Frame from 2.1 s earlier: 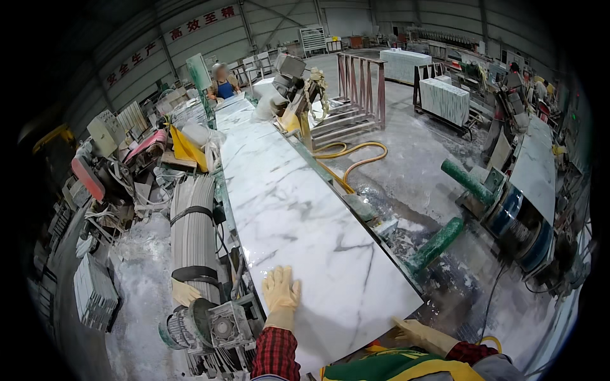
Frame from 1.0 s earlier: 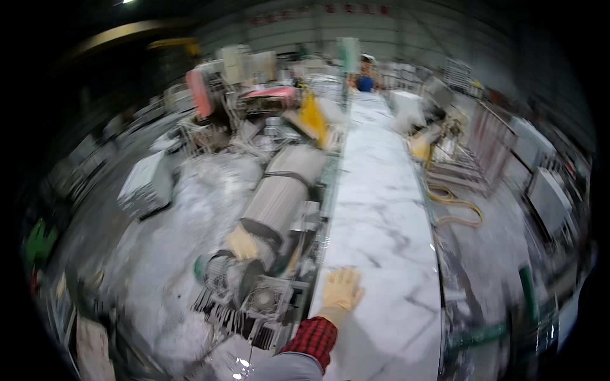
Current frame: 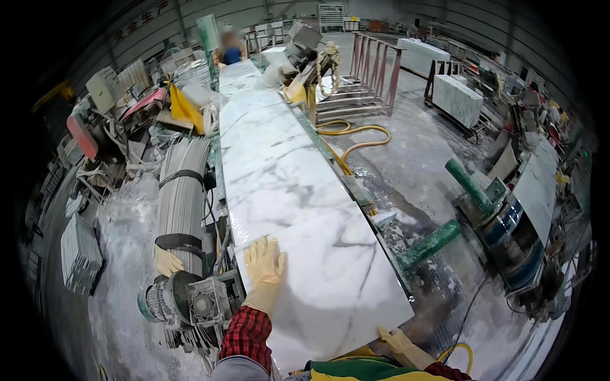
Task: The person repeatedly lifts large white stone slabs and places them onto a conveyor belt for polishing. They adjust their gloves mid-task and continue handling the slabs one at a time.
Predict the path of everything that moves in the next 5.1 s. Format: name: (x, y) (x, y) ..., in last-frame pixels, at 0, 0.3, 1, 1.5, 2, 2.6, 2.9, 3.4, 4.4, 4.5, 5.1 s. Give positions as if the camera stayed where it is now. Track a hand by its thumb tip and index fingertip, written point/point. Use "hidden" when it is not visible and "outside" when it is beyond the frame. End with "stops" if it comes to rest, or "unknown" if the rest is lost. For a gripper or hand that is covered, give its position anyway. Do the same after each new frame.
white marble slab with gray veins: (329, 292) (329, 282) (350, 273) (469, 247) (489, 272) (499, 261) (502, 257) (506, 251) (513, 241) stops
left hand: (283, 255)/(272, 238) (280, 234)/(268, 233) (287, 235)/(262, 231) (389, 225)/(379, 230) (453, 243)/(440, 247) (477, 229)/(467, 234) (479, 224)/(469, 229) (489, 217)/(481, 222) stops
right hand: (377, 336)/(380, 331) (371, 331)/(377, 336) (375, 327)/(363, 325) (498, 291)/(498, 283) (515, 284)/(515, 282) (514, 288)/(520, 281) (514, 301)/(507, 301) (499, 310)/(500, 313) (520, 285)/(513, 295) (521, 284)/(513, 294) (520, 286)/(515, 290)

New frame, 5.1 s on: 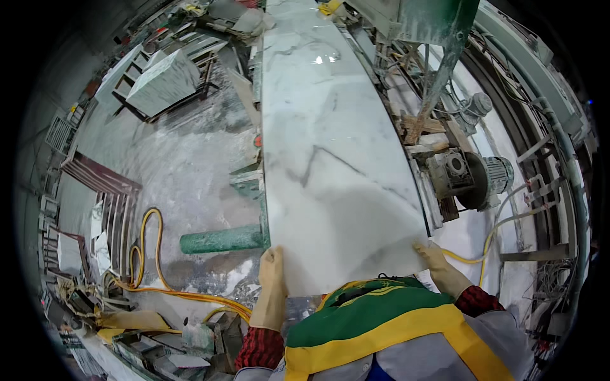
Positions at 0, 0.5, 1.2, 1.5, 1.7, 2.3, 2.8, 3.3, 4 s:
white marble slab with gray veins: (343, 213) (344, 207) (348, 208) (344, 207) (344, 206) (337, 203) (293, 208) (319, 192) (314, 212)
left hand: (280, 248)/(277, 251) (278, 245)/(268, 244) (276, 266)/(285, 268) (275, 265)/(284, 267) (279, 264)/(287, 264) (276, 282)/(283, 278) (285, 353)/(289, 344) (322, 368)/(324, 360) outside
right hand: (414, 243)/(411, 243) (411, 240)/(408, 239) (406, 260)/(391, 266) (390, 262)/(385, 264) (394, 258)/(389, 262) (368, 236)/(367, 222) (282, 258)/(272, 243) (321, 232)/(311, 225) (331, 293)/(322, 285)

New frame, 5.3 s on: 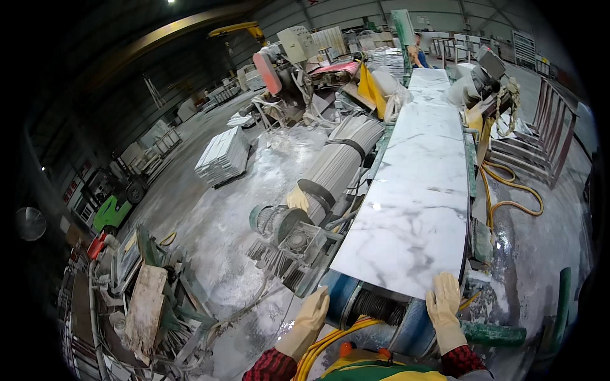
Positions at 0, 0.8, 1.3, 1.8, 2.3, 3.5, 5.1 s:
left hand: (329, 298)/(325, 288) (364, 265)/(367, 249) (370, 257)/(371, 242) (369, 257)/(369, 243) (367, 259)/(368, 245) (364, 264)/(366, 251) (360, 270)/(360, 255)
right hand: (432, 291)/(438, 278) (438, 293)/(447, 277) (440, 277)/(447, 262) (451, 261)/(455, 246) (450, 261)/(454, 246) (448, 266)/(452, 251) (449, 274)/(454, 259)

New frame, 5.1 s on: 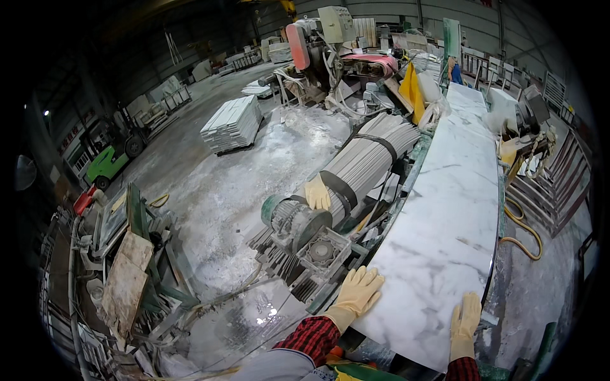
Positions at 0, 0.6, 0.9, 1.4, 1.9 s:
right hand: (459, 309)/(468, 296) (446, 342)/(456, 330) (433, 368)/(444, 356) (432, 375)/(441, 363) (445, 344)/(459, 331)

